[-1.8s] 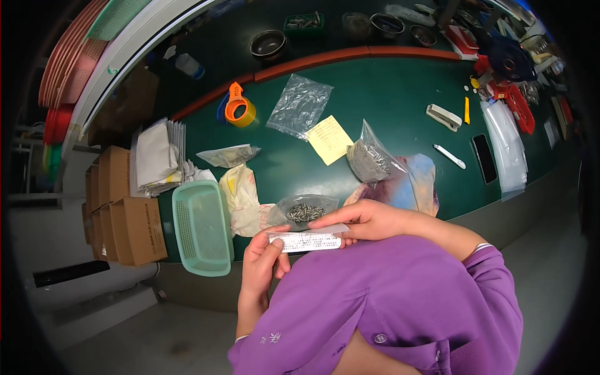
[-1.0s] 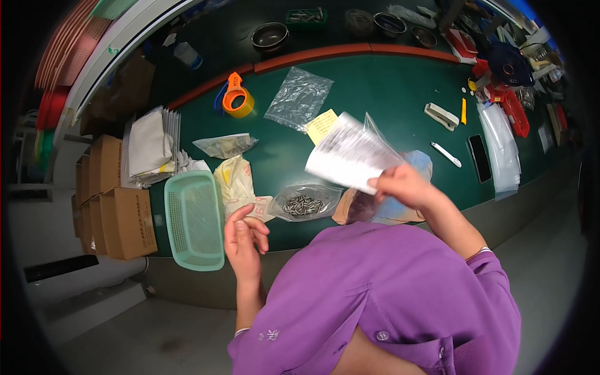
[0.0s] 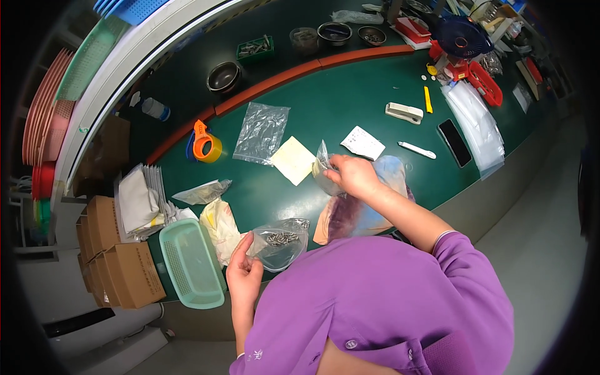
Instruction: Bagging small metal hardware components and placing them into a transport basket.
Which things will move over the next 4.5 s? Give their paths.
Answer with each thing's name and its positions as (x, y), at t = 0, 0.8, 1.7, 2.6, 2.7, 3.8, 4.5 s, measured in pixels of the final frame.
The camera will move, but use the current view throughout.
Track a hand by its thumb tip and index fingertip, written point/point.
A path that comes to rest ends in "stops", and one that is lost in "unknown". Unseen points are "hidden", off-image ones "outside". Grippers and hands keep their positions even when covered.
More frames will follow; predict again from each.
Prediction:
labelled zip bag of metal parts: (328, 172) (244, 257) (273, 271) (268, 274) (266, 277) (211, 327) (253, 301)
left hand: (257, 263)/(250, 238) (268, 246)/(261, 234) (262, 257)/(261, 248) (258, 251)/(263, 244) (260, 260)/(265, 253) (274, 248)/(268, 249) (280, 268)/(275, 268)
right hand: (328, 174)/(335, 167) (254, 259)/(248, 256) (279, 289)/(284, 288) (275, 286)/(286, 287) (275, 285)/(285, 287) (302, 285)/(310, 282) (292, 294)/(300, 292)

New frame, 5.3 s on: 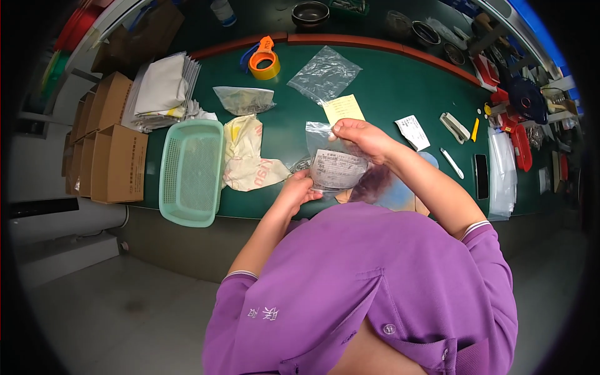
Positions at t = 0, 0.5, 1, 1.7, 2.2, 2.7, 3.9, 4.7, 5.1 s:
labelled zip bag of metal parts: (336, 163) (335, 168) (333, 167) (328, 192) (319, 199) (325, 199) (335, 177) (332, 164) (333, 191)
left hand: (311, 182)/(315, 171) (308, 178)/(314, 171) (307, 177)/(312, 169) (311, 194)/(312, 177) (307, 187)/(309, 184) (309, 192)/(306, 190) (319, 173)/(327, 180) (312, 161)/(322, 172) (317, 195)/(313, 180)
right hand: (334, 130)/(331, 138) (332, 136)/(329, 144) (328, 135)/(325, 143) (344, 173)/(341, 172) (333, 185)/(333, 188) (329, 185)/(333, 189) (342, 167)/(338, 166) (339, 147)/(337, 161) (347, 173)/(354, 176)

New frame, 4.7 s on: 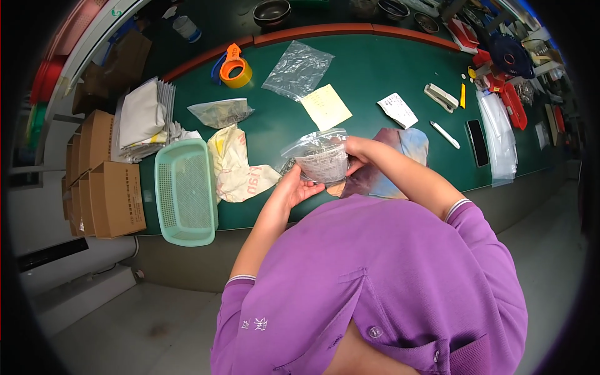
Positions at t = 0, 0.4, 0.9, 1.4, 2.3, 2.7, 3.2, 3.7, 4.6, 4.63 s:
labelled zip bag of metal parts: (321, 158) (327, 185) (332, 187) (323, 186) (311, 186) (307, 190) (301, 181) (313, 170) (321, 184) (320, 184)
left hand: (301, 159)/(313, 168) (312, 192)/(306, 178) (319, 178)/(305, 177) (306, 185)/(299, 178) (294, 184)/(303, 184) (292, 204)/(295, 190) (290, 185)/(283, 175) (305, 172)/(315, 172) (306, 187)/(300, 184) (308, 187)/(301, 183)
right hand: (324, 140)/(325, 154) (337, 165)/(345, 166) (345, 173)/(343, 171) (325, 166)/(331, 169) (317, 159)/(317, 164) (315, 172)/(316, 165) (321, 162)/(319, 151) (338, 159)/(324, 150) (335, 176)/(334, 171) (336, 176)/(335, 171)

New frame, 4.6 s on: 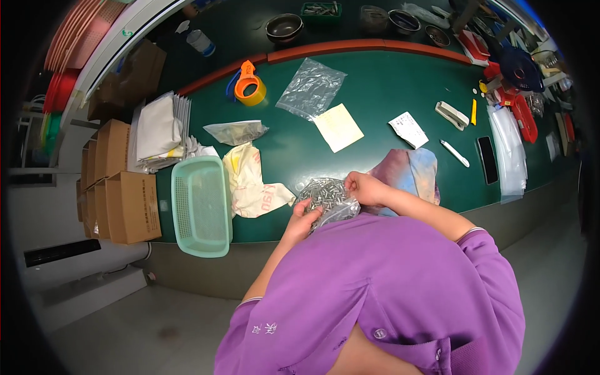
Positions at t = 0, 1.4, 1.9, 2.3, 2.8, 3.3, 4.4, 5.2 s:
labelled zip bag of metal parts: (332, 202) (329, 212) (322, 208) (321, 207) (320, 205) (322, 208) (322, 208) (331, 210)
left hand: (319, 206)/(313, 201) (321, 203)/(310, 199) (324, 206)/(309, 200) (319, 205)/(308, 202) (317, 206)/(310, 204) (317, 197)/(313, 202) (298, 201)/(303, 202) (315, 215)/(311, 213)
right hand: (348, 195)/(347, 189) (327, 200)/(326, 196) (334, 201)/(330, 187) (330, 199)/(328, 187) (335, 204)/(336, 196) (336, 199)/(339, 190) (353, 188)/(343, 175) (355, 194)/(351, 190)

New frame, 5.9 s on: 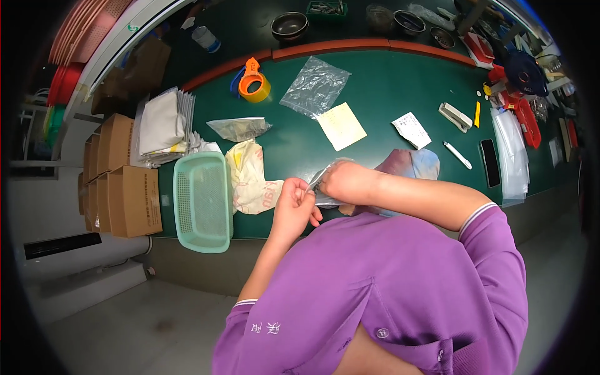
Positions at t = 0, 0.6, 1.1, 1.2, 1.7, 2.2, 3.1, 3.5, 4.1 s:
white printed label in clear sleeve: (411, 131) (411, 131) (411, 131) (411, 131) (409, 122) (379, 198) (432, 227) (495, 200) hidden
labelled zip bag of metal parts: (324, 186) (329, 188) (321, 169) (320, 170) (334, 165) stops
left hand: (312, 190)/(307, 187) (315, 192)/(314, 183) (299, 160)/(298, 150) (299, 158)/(298, 151) (299, 193)/(303, 191) (373, 213)/(368, 199) (421, 225)/(431, 208) (415, 209)/(427, 193) (424, 213)/(433, 196)
right hand: (343, 196)/(333, 190) (339, 197)/(337, 193) (318, 174)/(319, 169) (324, 165)/(325, 158) (409, 139)/(410, 130) (393, 209)/(394, 202) (432, 230)/(427, 225) (494, 200)/(490, 201) (460, 207)/(458, 209)

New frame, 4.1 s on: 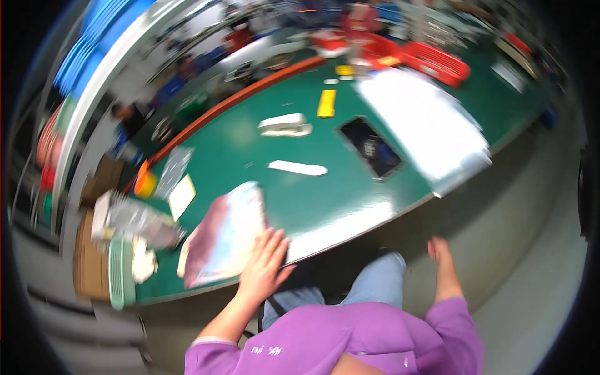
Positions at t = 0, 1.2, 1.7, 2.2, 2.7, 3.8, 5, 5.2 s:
white utility knife: (298, 168) (298, 168) (298, 168) (298, 168) (298, 168) (341, 163) (462, 185) (475, 206)
small white drawer box: hidden hidden hidden hidden hidden hidden (452, 178) (468, 182)
left hand: (291, 267)/(285, 240) (202, 262)/(197, 256) (199, 270)/(197, 264) (195, 272)/(195, 267) (189, 271)/(191, 266) (193, 265)/(193, 261) (189, 261)/(190, 258) (190, 261)/(191, 258)
right hand: (431, 235)/(429, 239) (260, 152)/(261, 145) (302, 111)/(299, 103) (357, 89)/(364, 88) (388, 58)/(396, 54) (352, 160)/(341, 167) (468, 175)/(459, 174) (482, 195)/(474, 194)

